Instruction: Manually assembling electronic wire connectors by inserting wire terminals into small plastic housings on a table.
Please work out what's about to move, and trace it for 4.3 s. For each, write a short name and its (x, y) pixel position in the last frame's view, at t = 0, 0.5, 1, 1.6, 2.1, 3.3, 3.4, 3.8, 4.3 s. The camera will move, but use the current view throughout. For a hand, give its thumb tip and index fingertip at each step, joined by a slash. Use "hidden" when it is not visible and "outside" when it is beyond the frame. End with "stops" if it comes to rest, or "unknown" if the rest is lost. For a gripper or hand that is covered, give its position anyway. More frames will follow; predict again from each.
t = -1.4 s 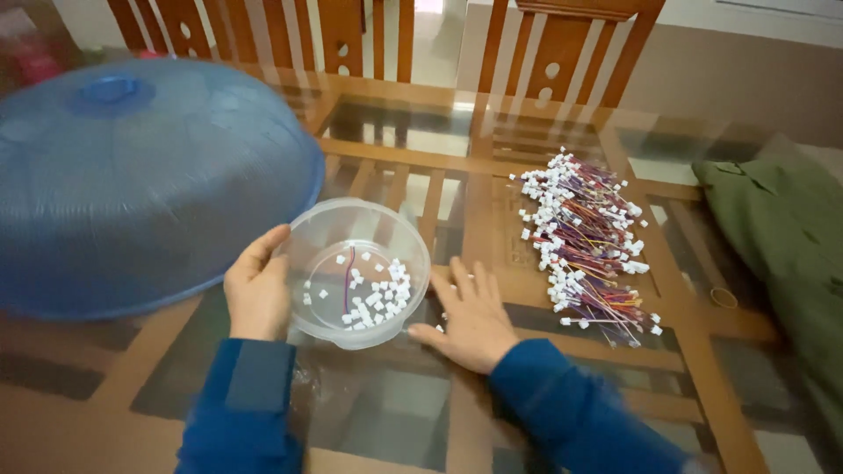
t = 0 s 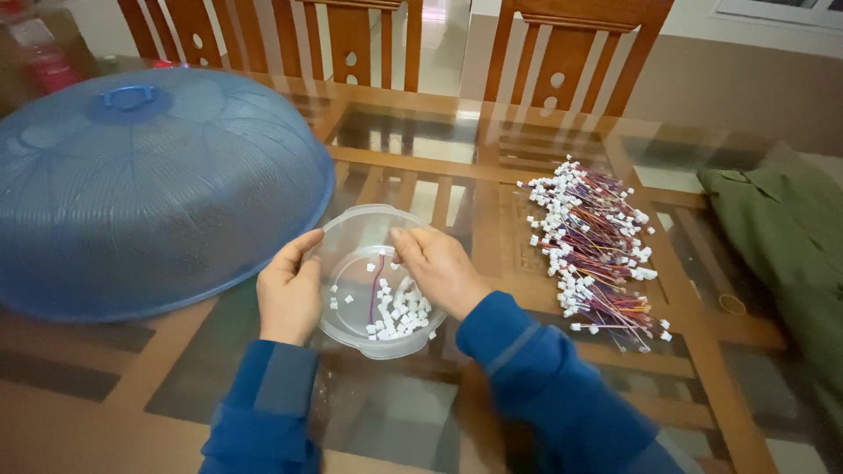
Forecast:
clear round plastic container: (375, 282) (361, 275) (353, 267) (369, 273) (374, 271) (380, 272) (380, 272) (392, 276) (410, 284)
handful of small white connector housings: hidden (442, 320) (437, 289) (457, 284) (441, 225) hidden hidden hidden hidden
small white connector housing: hidden (445, 304) (445, 304) (445, 304) (445, 304) hidden hidden (467, 319) (469, 275)
left hand: (313, 267)/(321, 236) (288, 256)/(295, 232) (283, 267)/(290, 234) (300, 265)/(306, 234) (301, 265)/(313, 235) (306, 267)/(315, 236) (305, 266)/(315, 234) (316, 259)/(329, 237) (338, 273)/(351, 242)
right hand: (398, 230)/(400, 260) (440, 377)/(460, 296) (424, 295)/(423, 288) (453, 276)/(466, 301) (434, 203)/(436, 232) (464, 328)/(429, 280) (466, 325)/(423, 291) (473, 342)/(473, 333) (472, 281)/(462, 279)

